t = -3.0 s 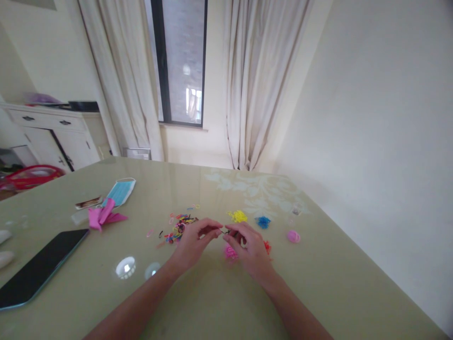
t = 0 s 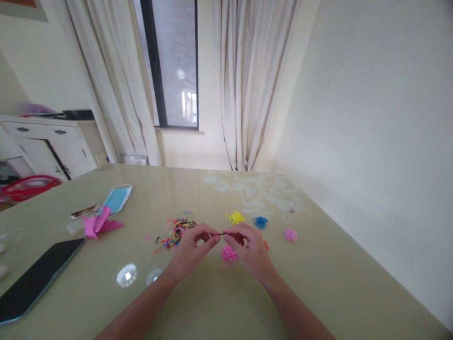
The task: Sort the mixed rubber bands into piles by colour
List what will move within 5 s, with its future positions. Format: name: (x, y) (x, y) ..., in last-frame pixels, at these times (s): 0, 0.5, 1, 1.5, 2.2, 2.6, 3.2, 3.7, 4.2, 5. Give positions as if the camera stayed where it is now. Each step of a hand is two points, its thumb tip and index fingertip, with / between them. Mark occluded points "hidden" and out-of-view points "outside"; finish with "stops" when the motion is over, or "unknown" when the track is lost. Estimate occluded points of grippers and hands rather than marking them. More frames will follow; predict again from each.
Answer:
black rubber band: (222, 233) (222, 233) (223, 234) (223, 235) (232, 226) (235, 229) hidden hidden hidden hidden
black rubber band: hidden hidden hidden hidden hidden hidden hidden (202, 217) (221, 233) (227, 237)
left hand: (219, 236)/(218, 236) (221, 236)/(219, 238) (220, 236)/(219, 237) (220, 233)/(220, 237) (207, 221)/(207, 225) (193, 230)/(196, 227) (194, 224)/(196, 226) (202, 213)/(201, 215) (219, 230)/(219, 235) (215, 226)/(213, 237)
right hand: (225, 234)/(223, 236) (226, 235)/(224, 236) (227, 235)/(224, 237) (228, 235)/(226, 240) (237, 227)/(236, 233) (237, 230)/(235, 233) (238, 230)/(234, 232) (232, 228)/(229, 231) (226, 233)/(222, 236) (231, 234)/(228, 238)

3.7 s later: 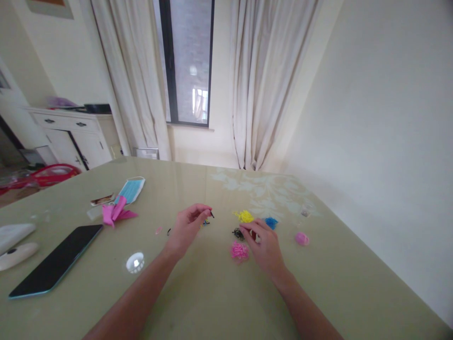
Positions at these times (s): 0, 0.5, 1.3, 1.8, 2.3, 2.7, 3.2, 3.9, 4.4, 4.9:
black rubber band: (212, 214) (231, 232) (238, 236) (250, 234) (247, 225) (241, 229) hidden hidden hidden hidden
black rubber band: hidden hidden hidden hidden hidden (214, 214) (232, 232) (235, 237) (253, 230) (250, 221)
left hand: (212, 210)/(211, 212) (229, 228)/(228, 233) (226, 224)/(223, 235) (203, 212)/(206, 213) (205, 220)/(206, 222) (211, 212)/(212, 213) (230, 230)/(229, 231) (229, 233)/(229, 240) (212, 221)/(213, 224) (204, 224)/(206, 226)
right hand: (241, 227)/(238, 229) (236, 232)/(232, 235) (242, 233)/(239, 237) (254, 230)/(250, 238) (249, 222)/(246, 223) (245, 230)/(238, 229) (234, 236)/(230, 233) (241, 234)/(239, 253) (256, 224)/(255, 249) (254, 218)/(254, 237)

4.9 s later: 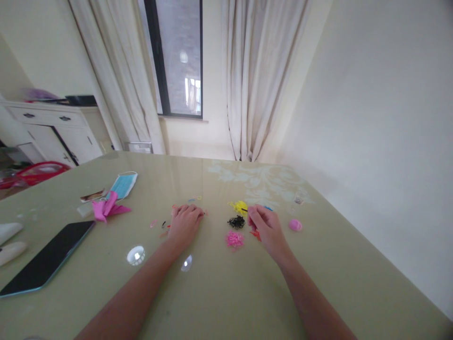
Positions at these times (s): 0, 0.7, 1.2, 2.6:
black rubber band: (245, 210) (237, 218) hidden hidden
right hand: (248, 206)/(249, 225) (239, 219)/(235, 220) (237, 218)/(234, 219) (243, 220)/(239, 220)

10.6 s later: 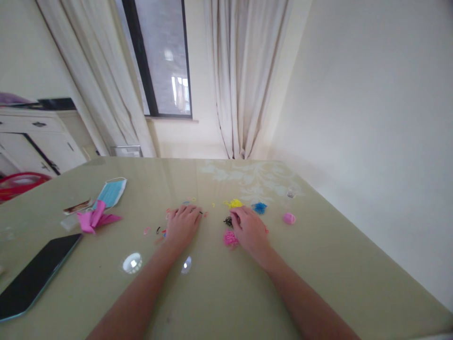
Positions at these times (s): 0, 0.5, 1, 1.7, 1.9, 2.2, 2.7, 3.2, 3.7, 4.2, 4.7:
black rubber band: (201, 212) (206, 212) (220, 221) (224, 220) (223, 220) (235, 213) hidden hidden hidden hidden hidden
red rubber band: hidden hidden hidden hidden hidden hidden hidden (221, 229) (227, 229) (245, 227) (257, 223)
left hand: (199, 216)/(200, 214) (202, 213)/(204, 216) (216, 221)/(218, 225) (220, 225)/(218, 223) (220, 224)/(219, 225) (200, 211)/(201, 211) (202, 222)/(207, 223) (219, 229)/(217, 225) (220, 229)/(219, 225) (190, 222)/(192, 225) (188, 218)/(189, 222)
right hand: (233, 213)/(229, 215) (232, 217)/(228, 216) (222, 224)/(221, 224) (226, 221)/(225, 224) (224, 222)/(224, 227) (235, 212)/(234, 214) (236, 214)/(234, 216) (226, 226)/(224, 221) (231, 228)/(229, 227) (247, 227)/(247, 225) (256, 219)/(256, 222)

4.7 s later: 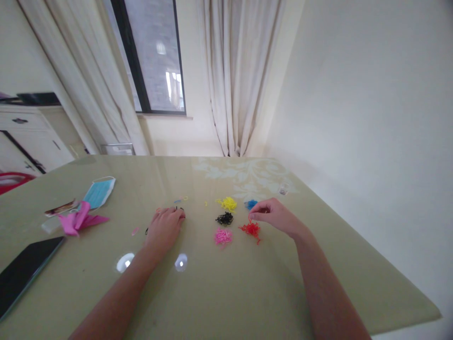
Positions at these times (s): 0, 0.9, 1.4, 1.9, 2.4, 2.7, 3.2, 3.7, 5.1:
black rubber band: hidden (204, 219) (214, 222) (214, 223) (228, 222) (230, 209) (227, 215) hidden hidden
left hand: (181, 217)/(182, 221) (207, 217)/(208, 216) (215, 224)/(215, 220) (213, 220)/(212, 223) (192, 214)/(195, 213) (181, 218)/(183, 217) (181, 206)/(184, 209) (178, 203)/(180, 206) (182, 202)/(180, 204)
right hand: (249, 216)/(249, 219) (217, 222)/(218, 219) (216, 223)/(216, 227) (217, 224)/(215, 227) (231, 219)/(228, 227) (232, 207)/(230, 212) (230, 214)/(225, 216) stops

